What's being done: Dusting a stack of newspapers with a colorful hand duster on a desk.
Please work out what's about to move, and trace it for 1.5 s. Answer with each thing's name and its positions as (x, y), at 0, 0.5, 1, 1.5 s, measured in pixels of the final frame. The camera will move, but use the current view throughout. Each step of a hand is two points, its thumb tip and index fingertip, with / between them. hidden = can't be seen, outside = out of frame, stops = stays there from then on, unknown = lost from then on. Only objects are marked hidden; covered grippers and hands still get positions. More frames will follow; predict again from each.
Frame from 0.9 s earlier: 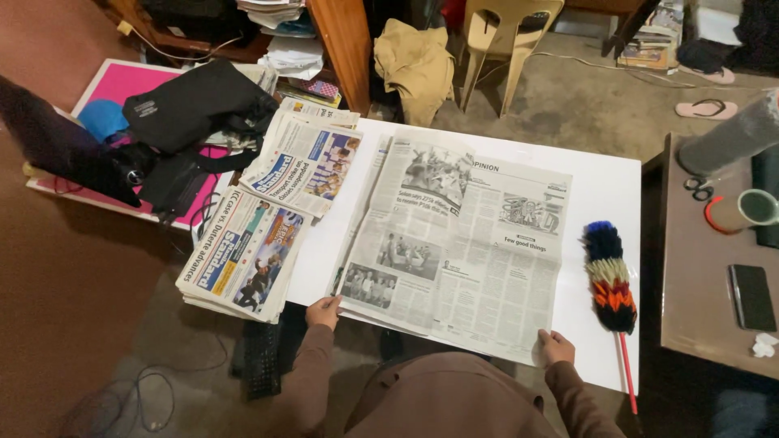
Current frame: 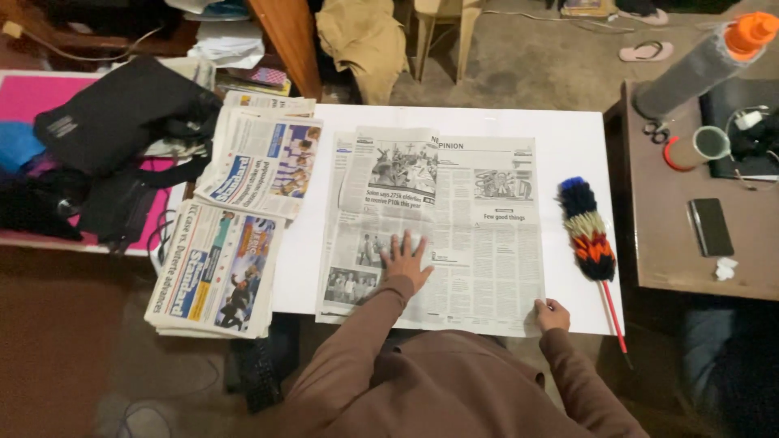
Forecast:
open black-and-white newspaper: (431, 231) (447, 234) (445, 233) (449, 225)
left hand: (433, 268)/(425, 238) (453, 222)/(451, 200) (459, 206)/(461, 183) (460, 177)/(444, 152)
right hand: (538, 299)/(540, 302) (551, 312)/(552, 314) stops

